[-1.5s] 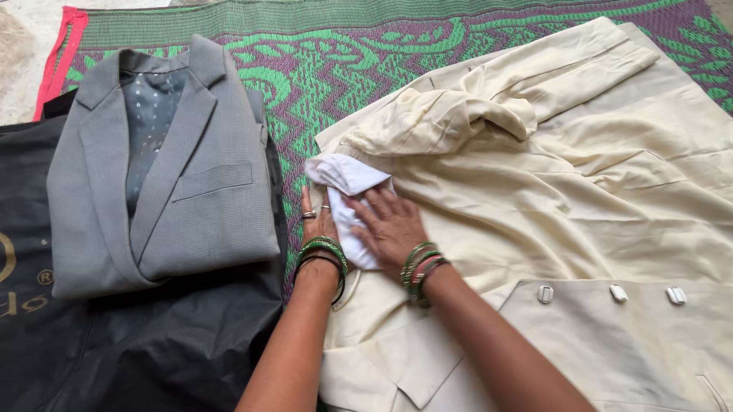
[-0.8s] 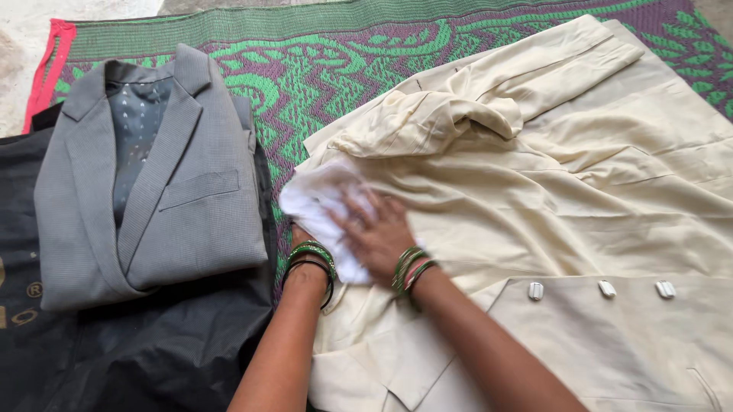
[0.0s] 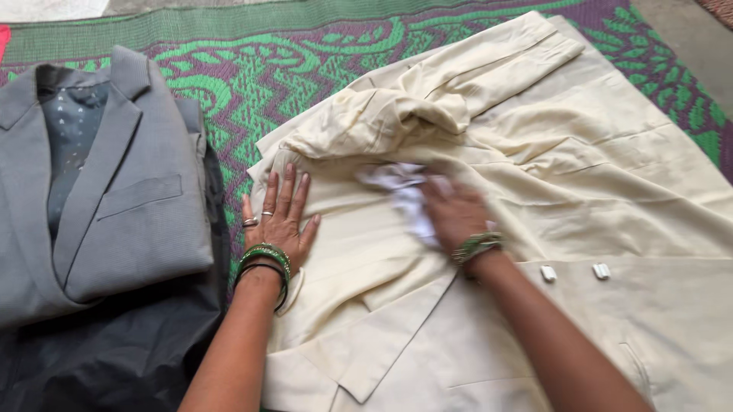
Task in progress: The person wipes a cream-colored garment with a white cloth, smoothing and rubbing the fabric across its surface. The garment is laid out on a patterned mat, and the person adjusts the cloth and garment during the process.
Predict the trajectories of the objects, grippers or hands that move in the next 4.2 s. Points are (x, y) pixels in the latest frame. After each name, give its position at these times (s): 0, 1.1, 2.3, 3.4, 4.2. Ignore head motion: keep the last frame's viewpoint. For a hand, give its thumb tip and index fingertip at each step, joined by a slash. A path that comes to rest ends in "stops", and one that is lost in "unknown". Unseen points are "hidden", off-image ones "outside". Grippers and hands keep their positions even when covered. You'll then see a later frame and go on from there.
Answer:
white cloth: (410, 195) (444, 183) (496, 155) (597, 124) (511, 151)
left hand: (316, 218)/(304, 175) (421, 194)/(406, 169) (417, 194)/(402, 159) (535, 197)/(521, 158) (529, 202)/(509, 166)
right hand: (429, 214)/(421, 187) (475, 215)/(458, 193) (500, 207)/(490, 178) (584, 157)/(589, 131) (534, 191)/(530, 166)

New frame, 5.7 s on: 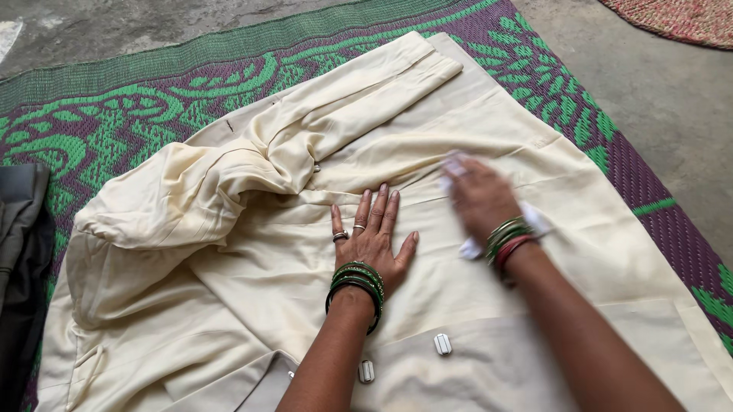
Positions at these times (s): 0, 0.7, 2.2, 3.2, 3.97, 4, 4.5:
white cloth: (472, 197) (548, 169) (530, 176) (621, 187) (518, 221) (493, 225) (352, 238)
cream jacket: (378, 252) (377, 254) (376, 252) (371, 258) (356, 281) (351, 282) (345, 288)
left hand: (413, 235)/(392, 188) (414, 238)/(392, 191) (411, 232)/(388, 186) (412, 229)/(390, 182) (236, 325)/(221, 277) (235, 324)/(221, 277) (167, 327)/(165, 290)
right hand: (452, 189)/(449, 166) (526, 174)/(529, 158) (529, 201)/(530, 171) (594, 206)/(597, 190) (484, 228)/(488, 208) (477, 224)/(481, 204) (348, 264)/(350, 228)

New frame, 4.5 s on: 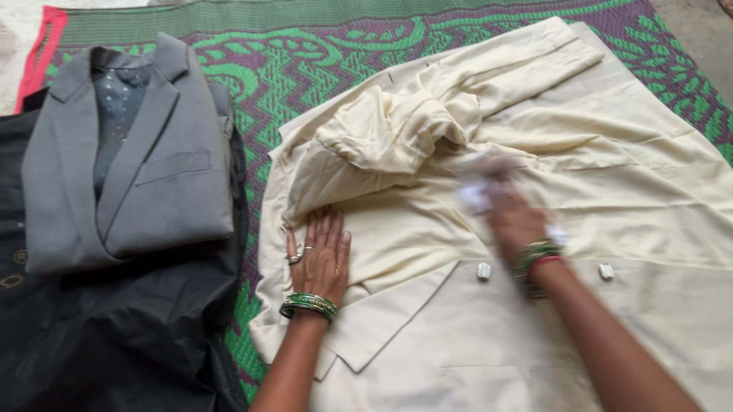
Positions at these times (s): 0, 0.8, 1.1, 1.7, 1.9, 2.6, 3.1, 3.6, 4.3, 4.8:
white cloth: (493, 189) (462, 185) (294, 215) (427, 188) (358, 222) (504, 188) (516, 167) (665, 177) (625, 217) (691, 350)
cream jacket: (504, 223) (472, 221) (473, 215) (480, 220) (490, 213) (501, 217) (499, 219) (508, 218) (532, 238) (562, 285)
left hand: (346, 237)/(336, 210) (277, 232)/(292, 211) (270, 237)/(262, 213) (307, 228)/(307, 205) (324, 238)/(309, 205) (457, 223)/(440, 187) (507, 224)/(499, 188) (498, 219)/(488, 184) (480, 288)/(473, 254) (476, 360)/(488, 356)
right hand: (488, 210)/(490, 181) (456, 214)/(453, 206) (298, 263)/(286, 240) (424, 219)/(415, 203) (389, 264)/(367, 239) (519, 229)/(507, 201) (521, 218)/(507, 188) (655, 217)/(650, 185) (615, 279)/(608, 254) outside/(706, 396)

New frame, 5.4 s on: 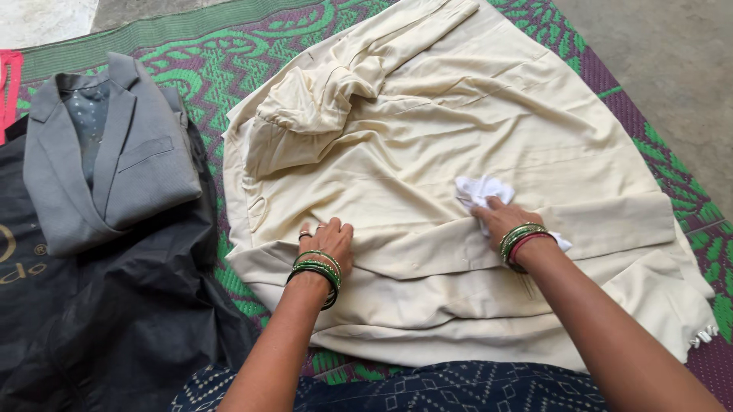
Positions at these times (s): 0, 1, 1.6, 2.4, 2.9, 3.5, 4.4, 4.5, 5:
white cloth: (486, 198) (365, 216) (352, 181) (325, 167) (308, 167) (244, 157) (245, 187) (251, 165) (284, 177)
cream jacket: (452, 189) (448, 184) (415, 174) (379, 160) (369, 159) stops
left hand: (350, 257)/(346, 236) (307, 257)/(278, 235) (262, 250)/(245, 224) (258, 245)/(228, 219) (256, 247)/(219, 221) stops
right hand: (495, 234)/(476, 210) (363, 219)/(360, 189) (359, 201)/(342, 182) (331, 189)/(320, 167) (313, 188)/(298, 172) (246, 181)/(230, 161) (263, 211)/(239, 198) (256, 189)/(238, 172) (298, 200)/(281, 187)

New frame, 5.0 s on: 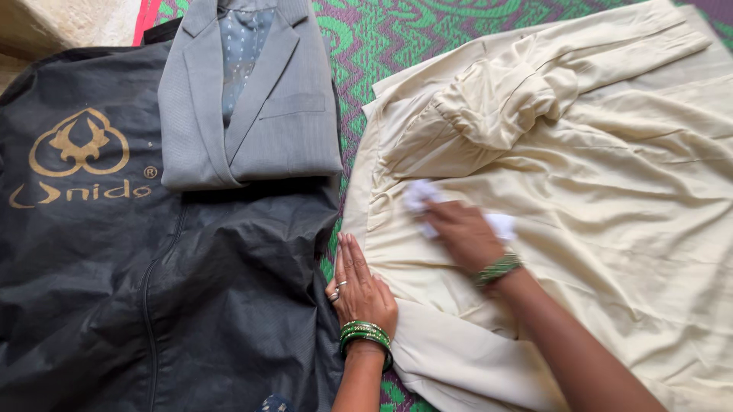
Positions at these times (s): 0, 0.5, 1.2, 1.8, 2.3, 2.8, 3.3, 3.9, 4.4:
white cloth: (431, 204) (400, 235) (402, 244) (388, 250) (419, 247) (580, 224) (621, 270) (667, 299) (547, 253)
cream jacket: (567, 223) (585, 224) (584, 228) (589, 232) (607, 243) (599, 247) (621, 257) (607, 263) (605, 258)
left hand: (379, 278)/(348, 237) (377, 278)/(348, 236) (373, 278)/(364, 240) (374, 279)/(365, 245) (377, 276)/(372, 244) (401, 274)/(406, 237) (487, 332)/(482, 319) (472, 308)/(461, 258) (505, 292)/(502, 255)
right hand: (437, 236)/(423, 214) (397, 280)/(379, 248) (417, 288)/(396, 266) (406, 292)/(392, 266) (431, 284)/(431, 258) (583, 250)/(592, 239) (615, 302)/(628, 292) (673, 338)/(670, 307) (549, 297)/(543, 267)

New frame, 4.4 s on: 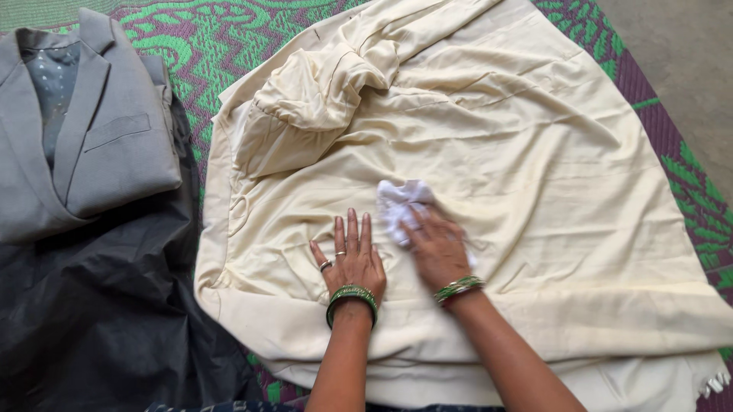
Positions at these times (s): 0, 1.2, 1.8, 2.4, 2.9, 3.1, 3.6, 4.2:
white cloth: (405, 208) (366, 225) (387, 203) (410, 184) (492, 169) (367, 215) (512, 176) (440, 190)
cream jacket: (447, 200) (439, 195) (440, 196) (441, 195) (435, 197) (435, 195) (429, 196) (419, 199)
left hand: (372, 253)/(365, 221) (366, 253)/(355, 217) (368, 254)/(355, 218) (367, 247)/(357, 208) (365, 246)/(356, 207) (365, 246)/(354, 212) (361, 247)/(353, 206) (422, 214)/(413, 184)
right hand: (416, 247)/(405, 222) (392, 258)/(384, 230) (403, 244)/(398, 208) (417, 226)/(414, 194) (482, 194)/(485, 167) (393, 250)/(383, 220) (522, 183)/(515, 176) (470, 227)/(454, 200)

